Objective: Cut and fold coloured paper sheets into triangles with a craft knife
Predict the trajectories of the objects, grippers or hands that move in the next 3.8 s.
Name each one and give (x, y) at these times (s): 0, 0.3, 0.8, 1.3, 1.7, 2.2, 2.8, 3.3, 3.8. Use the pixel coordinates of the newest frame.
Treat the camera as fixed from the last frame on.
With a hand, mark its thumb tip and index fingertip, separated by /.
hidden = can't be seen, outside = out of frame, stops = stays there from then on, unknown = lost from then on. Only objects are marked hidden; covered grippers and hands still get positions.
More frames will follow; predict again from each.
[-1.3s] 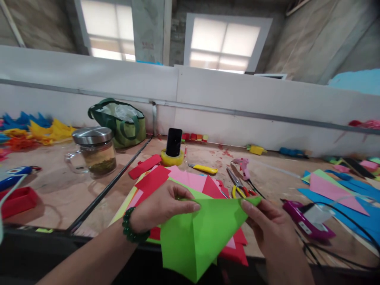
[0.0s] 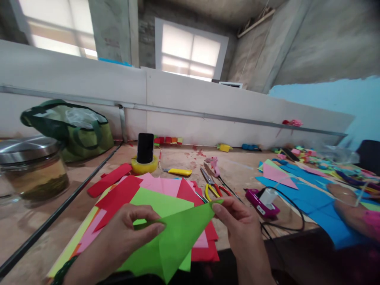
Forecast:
folded green paper sheet: (169, 240) (172, 238) (173, 244) (167, 241) (162, 249) (163, 246) (163, 250) (157, 254) (147, 246)
left hand: (164, 224)/(157, 232) (166, 224)/(158, 234) (171, 220)/(165, 220) (163, 222)/(157, 226) (157, 230)/(148, 235) (159, 222)/(152, 224) (159, 227)/(153, 228) (155, 231)/(146, 234) (146, 221)/(137, 226)
right hand: (213, 206)/(214, 204) (216, 209)/(216, 206) (219, 206)/(222, 206) (216, 210)/(217, 206) (218, 210)/(217, 212) (206, 216)/(199, 209) (205, 220)/(206, 219) (206, 217)/(209, 219) (203, 210)/(202, 212)

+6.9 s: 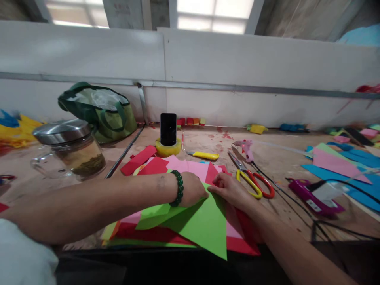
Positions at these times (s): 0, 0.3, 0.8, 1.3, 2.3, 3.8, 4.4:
folded green paper sheet: (187, 207) (196, 208) (185, 206) (183, 201) (180, 204) (191, 207) (188, 206)
left hand: (193, 199)/(204, 199) (182, 220)/(193, 212) (153, 256)/(173, 229) (144, 261)/(172, 233) (151, 227)/(145, 202) (171, 206)/(157, 217) (167, 204)/(157, 215)
right hand: (208, 187)/(215, 185) (208, 187)/(214, 185) (209, 186)/(217, 184) (210, 186)/(217, 184) (185, 199)/(185, 183) (207, 212)/(224, 227) (206, 210)/(218, 223)

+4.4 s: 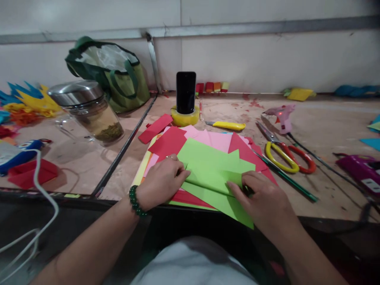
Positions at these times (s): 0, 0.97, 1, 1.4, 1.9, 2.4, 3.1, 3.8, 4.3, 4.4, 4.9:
folded green paper sheet: (211, 174) (215, 176) (215, 176) (214, 175) (212, 174) (214, 174) (211, 174) (212, 175) (208, 176) (210, 176) (219, 177)
left hand: (188, 171)/(178, 180) (189, 170)/(179, 179) (189, 171)/(180, 179) (191, 174)/(180, 182) (191, 174)/(180, 182) (191, 175)/(179, 182) (190, 177)/(179, 183) (189, 207)/(200, 186) (198, 219)/(200, 189) (196, 217)/(200, 188) (193, 218)/(198, 190)
right hand: (231, 180)/(244, 193) (232, 181)/(250, 197) (232, 182)/(250, 196) (233, 184)/(249, 197) (233, 184)/(244, 194) (234, 184)/(244, 195) (234, 185)/(244, 195) (235, 185)/(240, 176) (219, 201)/(218, 205) (230, 202)/(226, 208) (258, 200)/(244, 202)

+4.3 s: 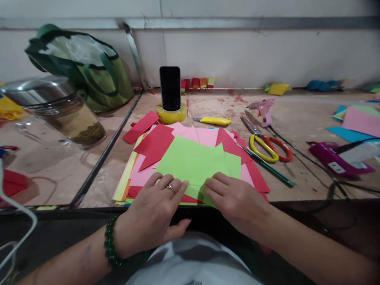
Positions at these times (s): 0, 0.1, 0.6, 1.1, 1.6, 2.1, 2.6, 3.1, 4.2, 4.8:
folded green paper sheet: (196, 172) (198, 171) (210, 172) (205, 167) (225, 170) (225, 168) (228, 176) (227, 184) hidden (226, 180)
green craft knife: (268, 169) (268, 169) (268, 169) (268, 169) (265, 167) (295, 165) (260, 192) (265, 208) (251, 210) (260, 202)
left hand: (188, 215)/(189, 185) (186, 214)/(188, 184) (182, 215)/(186, 186) (182, 210)/(188, 185) (211, 182)/(213, 163) (217, 181)/(208, 166) (219, 167)/(211, 169) (214, 186)/(231, 172) unknown
right hand: (208, 195)/(207, 199) (217, 196)/(215, 201) (242, 190)/(230, 194) (234, 198)/(220, 195) (278, 174)/(278, 176) (317, 185)/(311, 180) (277, 193)/(271, 200) (275, 210)/(270, 214) (265, 215)/(262, 221) (266, 206)/(263, 205)

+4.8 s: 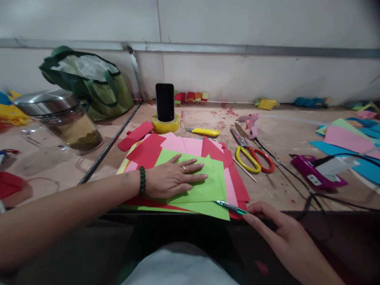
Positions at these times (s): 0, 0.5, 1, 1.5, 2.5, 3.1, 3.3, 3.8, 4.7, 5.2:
folded green paper sheet: (202, 187) (200, 186) (198, 185) (198, 185) (203, 181) (191, 172) stops
green craft knife: (239, 211) (224, 208) (209, 205) (196, 205) (203, 205) (268, 174) (258, 173) stops
small green paper rectangle: hidden hidden hidden hidden hidden (190, 169) (169, 144) (161, 143) (152, 142) (140, 134)
right hand: (244, 214)/(243, 214) (236, 214)/(235, 217) (226, 213)/(228, 219) (219, 214)/(222, 220) (236, 214)/(233, 213) (253, 178)/(252, 174) (245, 185)/(243, 181) (231, 184)/(228, 179) (226, 183)/(225, 181) (224, 184)/(224, 181)

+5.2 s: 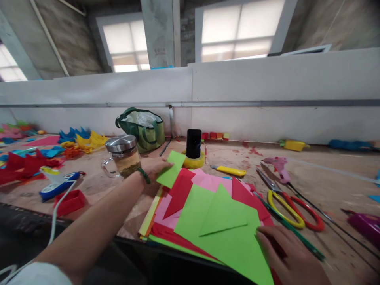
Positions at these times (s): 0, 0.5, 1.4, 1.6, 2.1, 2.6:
small green paper rectangle: (172, 169) (179, 179) (178, 176) (178, 175) (175, 170) (177, 161)
small red paper piece: (182, 184) (182, 184) (182, 184) (188, 184) (191, 179) (199, 159)
left hand: (176, 165)/(176, 166) (181, 180)/(182, 171) unknown
right hand: (259, 236)/(258, 232) (260, 238)/(258, 232) (261, 239)/(259, 233) (261, 239)/(259, 234) (264, 235)/(261, 230) (196, 179)/(198, 159)

